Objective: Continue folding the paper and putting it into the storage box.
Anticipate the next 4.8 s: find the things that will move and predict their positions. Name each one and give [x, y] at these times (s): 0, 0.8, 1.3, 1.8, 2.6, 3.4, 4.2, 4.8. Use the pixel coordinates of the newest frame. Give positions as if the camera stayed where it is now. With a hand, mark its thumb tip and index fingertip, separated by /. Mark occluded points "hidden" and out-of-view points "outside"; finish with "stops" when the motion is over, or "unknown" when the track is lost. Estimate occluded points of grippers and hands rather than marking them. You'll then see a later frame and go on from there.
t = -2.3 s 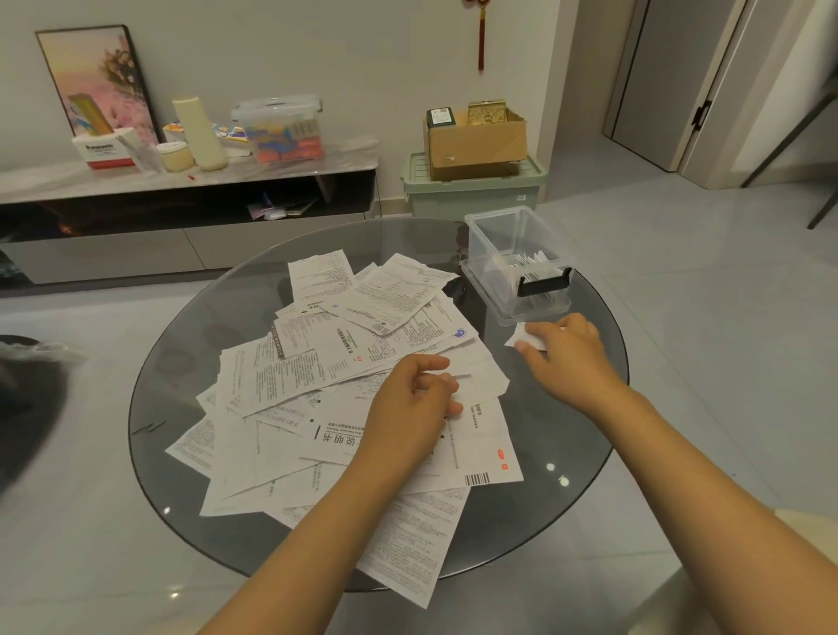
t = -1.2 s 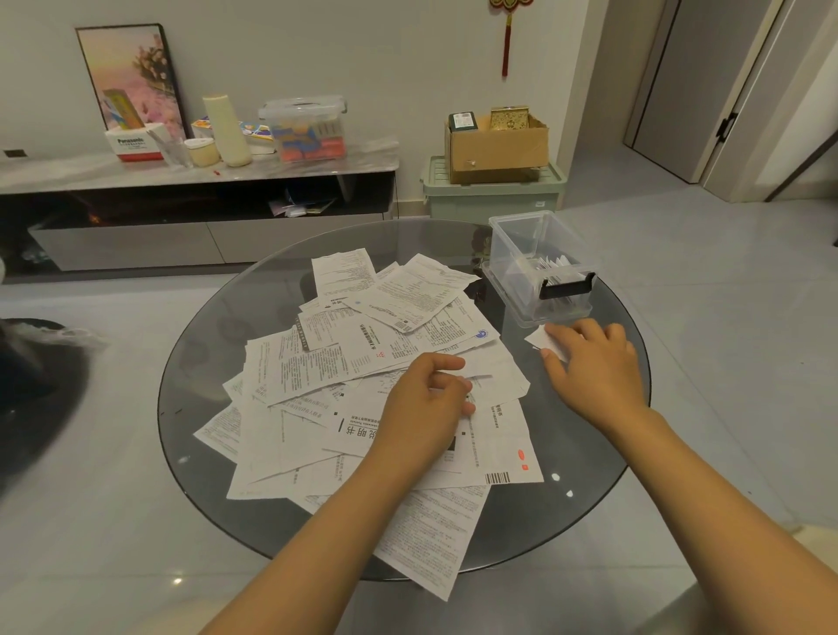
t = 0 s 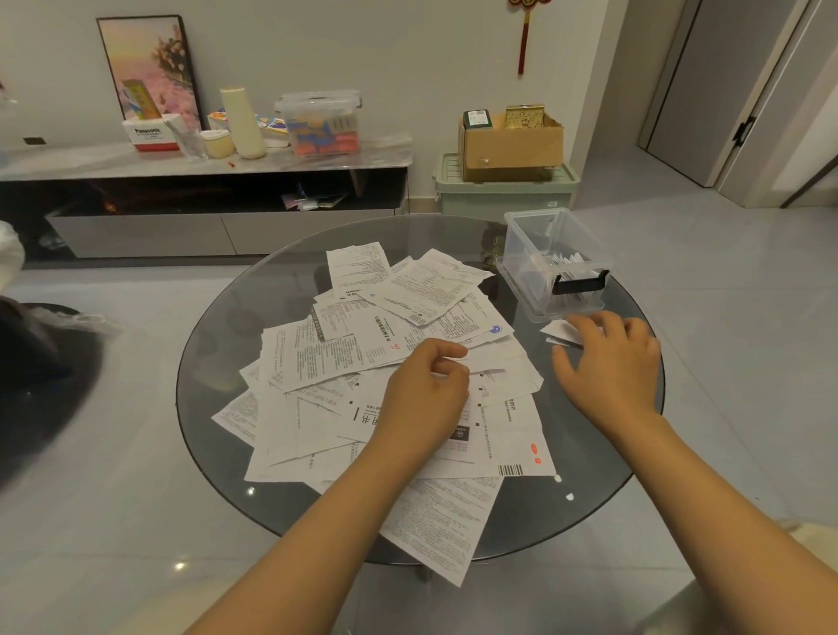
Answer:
small printed leaflet: hidden [447, 368] [444, 381] [469, 386] [481, 396] [483, 417] [462, 413] [465, 437]
long leaflet with blue logo: [393, 340] [402, 333] [407, 340] [407, 350] stops
left hand: [454, 359]/[472, 346] [381, 351]/[383, 362] [450, 378]/[438, 384] [457, 399]/[435, 330] [485, 434]/[481, 383] [447, 430]/[443, 435] [454, 427]/[455, 379] [447, 429]/[466, 414]
right hand: [559, 347]/[574, 322] [462, 362]/[458, 334] [448, 376]/[441, 360] [497, 389]/[492, 378] [508, 409]/[519, 372] [472, 436]/[470, 400] [492, 420]/[465, 400] [457, 461]/[455, 412]

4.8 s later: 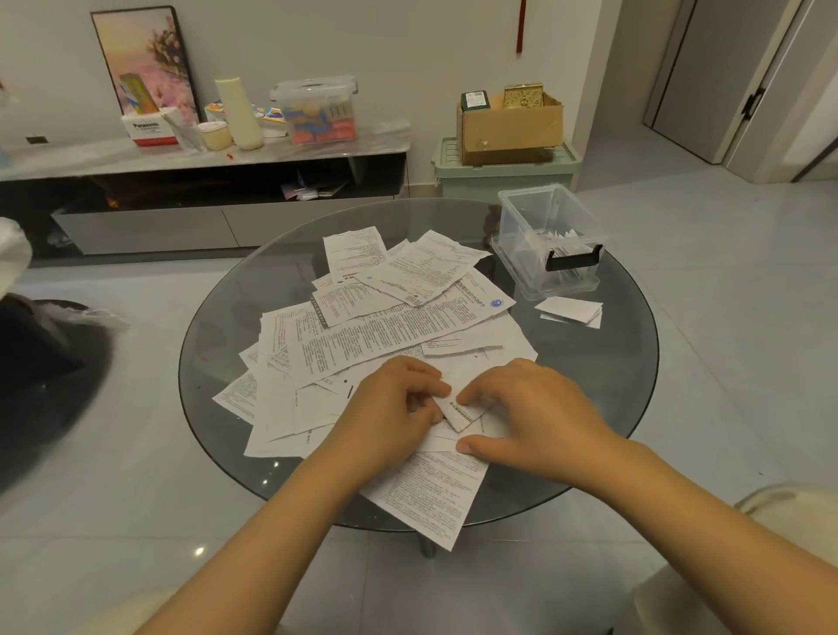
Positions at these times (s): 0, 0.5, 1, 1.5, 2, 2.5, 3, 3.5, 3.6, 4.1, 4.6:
small printed leaflet: [457, 410] [480, 390] [484, 391] [502, 365] [517, 336] [563, 306] [575, 297] [557, 318] stops
long leaflet with blue logo: [399, 330] [399, 330] [399, 330] [399, 330] [399, 330] [399, 330] [403, 321] [414, 321] [423, 331] [409, 356] [437, 383]
left hand: [440, 403]/[458, 388] [470, 391]/[467, 367] [470, 393]/[468, 364] [481, 358]/[474, 352] [497, 347]/[494, 350] [466, 318]/[477, 324] [431, 339]/[405, 316] [427, 328]/[432, 339] [430, 340]/[438, 349] [464, 417]/[468, 378] [404, 377]/[423, 386]
right hand: [449, 432]/[447, 386] [486, 397]/[484, 374] [494, 392]/[484, 357] [503, 363]/[513, 339] [515, 340]/[526, 315] [582, 305]/[573, 300] [572, 308]/[574, 290] [526, 327]/[526, 296] [524, 332]/[523, 296] [478, 384]/[482, 385] [468, 372]/[478, 340]

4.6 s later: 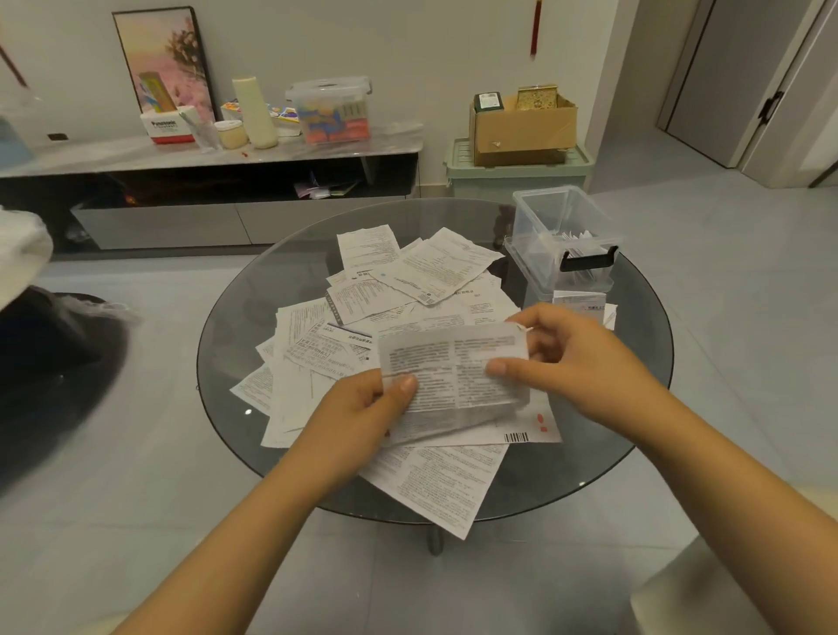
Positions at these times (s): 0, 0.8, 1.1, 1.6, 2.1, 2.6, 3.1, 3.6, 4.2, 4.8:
long leaflet with blue logo: [453, 380] [444, 395] [447, 366] [456, 383] [458, 385] [470, 398] [464, 386] [464, 389] [468, 405] [470, 410]
left hand: [420, 373]/[438, 382] [428, 405]/[406, 342] [429, 391]/[407, 327] [428, 412]/[428, 368] [455, 435]/[458, 403] [463, 405]/[439, 400] [455, 402]/[412, 314] [429, 403]/[437, 338] [478, 420]/[480, 395] [471, 414]/[442, 418]
right hand: [484, 369]/[494, 338] [472, 388]/[465, 352] [480, 364]/[469, 348] [479, 382]/[473, 354] [461, 426]/[462, 362] [485, 392]/[493, 407] [476, 407]/[496, 318] [493, 411]/[468, 353] [484, 422]/[494, 427] [458, 410]/[458, 391]

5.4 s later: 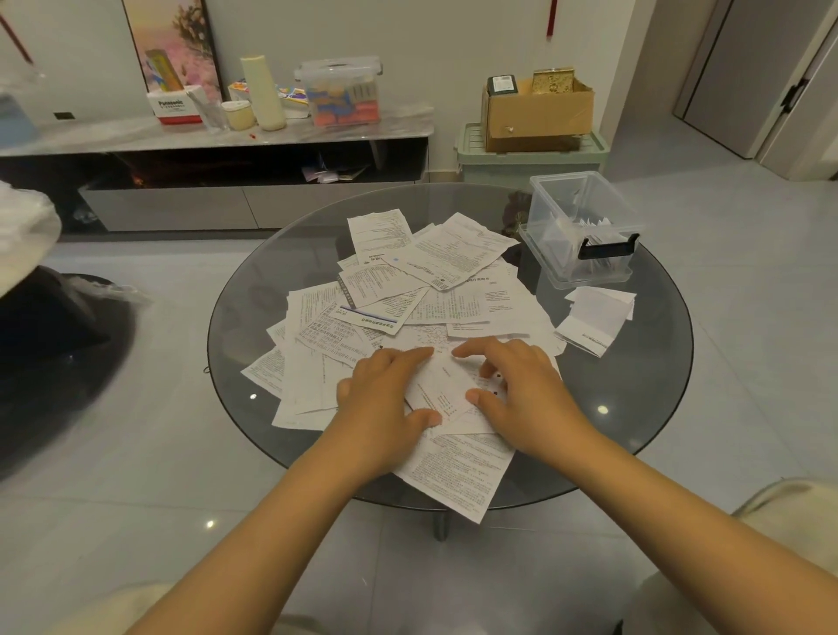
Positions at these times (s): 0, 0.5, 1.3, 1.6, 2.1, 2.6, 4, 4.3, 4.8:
small printed leaflet: [593, 321] [593, 321] [593, 321] [593, 321] [593, 321] [592, 326] [590, 327] [596, 330] [598, 300]
long leaflet with blue logo: [448, 390] [454, 391] [507, 352] [539, 354] [592, 336] [646, 298] [600, 317] [603, 324] [605, 294]
left hand: [441, 401]/[434, 332] [442, 393]/[442, 334] [488, 332]/[497, 328] [539, 350]/[542, 343] [581, 324]/[581, 305] [601, 346]/[615, 297] [602, 333]/[609, 307] [590, 322]/[584, 323] [593, 303]/[593, 280]
right hand: [464, 384]/[450, 345] [467, 379]/[476, 376] [503, 372]/[490, 342] [558, 357]/[530, 344] [601, 335]/[606, 339] [674, 299]/[657, 292] [620, 315]/[613, 314] [613, 324]/[610, 324] [626, 295]/[622, 270]

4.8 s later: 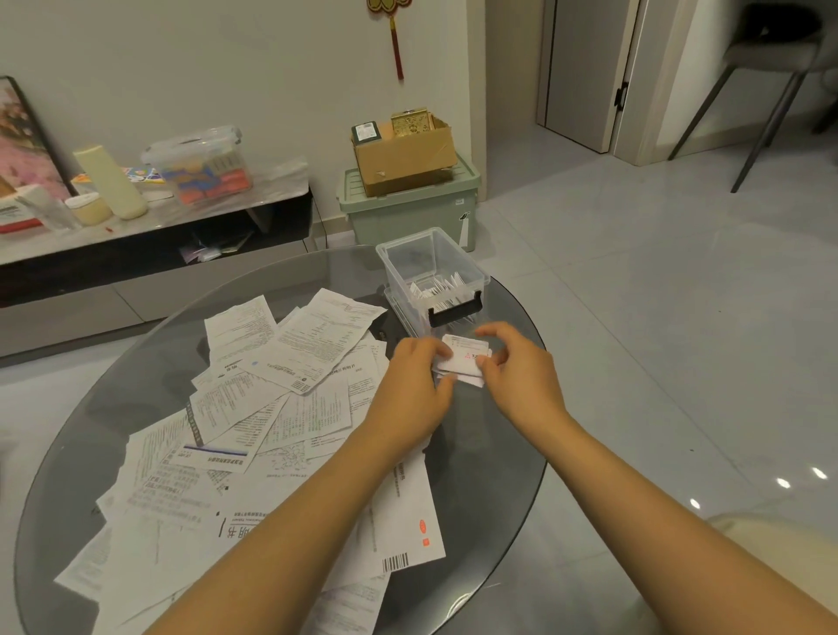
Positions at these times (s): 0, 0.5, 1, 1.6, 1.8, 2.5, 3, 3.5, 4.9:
small folded white paper: [467, 363] [469, 372] [471, 369] [474, 377] [464, 354] [469, 236] [465, 237] [463, 242] [452, 259]
small printed leaflet: [463, 357] [468, 369] [471, 369] [473, 378] [463, 355] [472, 244] [470, 245] [469, 249] [458, 267]
long leaflet with blue logo: [463, 355] [468, 367] [471, 369] [474, 377] [464, 354] [470, 239] [467, 241] [465, 245] [454, 263]
left hand: [454, 367]/[450, 343] [458, 376]/[457, 356] [448, 375]/[437, 388] [468, 380]/[463, 382] [454, 349]/[448, 360] [444, 277]/[461, 273] [455, 289]/[456, 298] [466, 285]/[463, 292] [462, 294]/[449, 299]
right hand: [483, 351]/[474, 326] [457, 380]/[462, 342] [469, 362]/[469, 354] [476, 376]/[477, 367] [465, 351]/[471, 345] [472, 243]/[474, 246] [474, 244]/[477, 237] [468, 248]/[472, 244] [472, 253]/[464, 257]

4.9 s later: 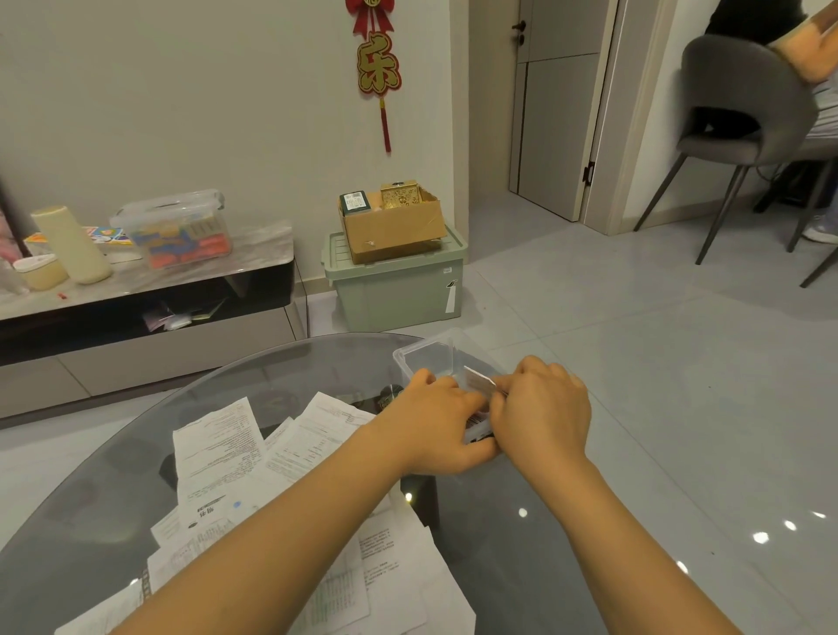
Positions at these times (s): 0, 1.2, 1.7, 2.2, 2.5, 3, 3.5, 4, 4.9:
small folded white paper: [482, 382] [504, 406] hidden hidden hidden hidden hidden hidden hidden
small printed leaflet: [482, 382] [504, 406] hidden hidden hidden hidden hidden hidden hidden
long leaflet with blue logo: [482, 382] [504, 406] hidden hidden hidden hidden hidden hidden hidden
leaflet with green dot: hidden hidden hidden hidden hidden outside [351, 612] outside outside
left hand: [503, 434]/[478, 426] [527, 433]/[511, 405] [507, 431]/[478, 424] [490, 418]/[472, 370] [439, 538]/[425, 466] outside/[317, 579] [331, 627]/[320, 592] outside outside
right hand: [505, 375]/[491, 374] [524, 378]/[501, 379] [528, 383]/[506, 379] [516, 396]/[493, 368] [490, 491]/[460, 461] outside/[394, 594] [380, 617]/[356, 556] outside outside

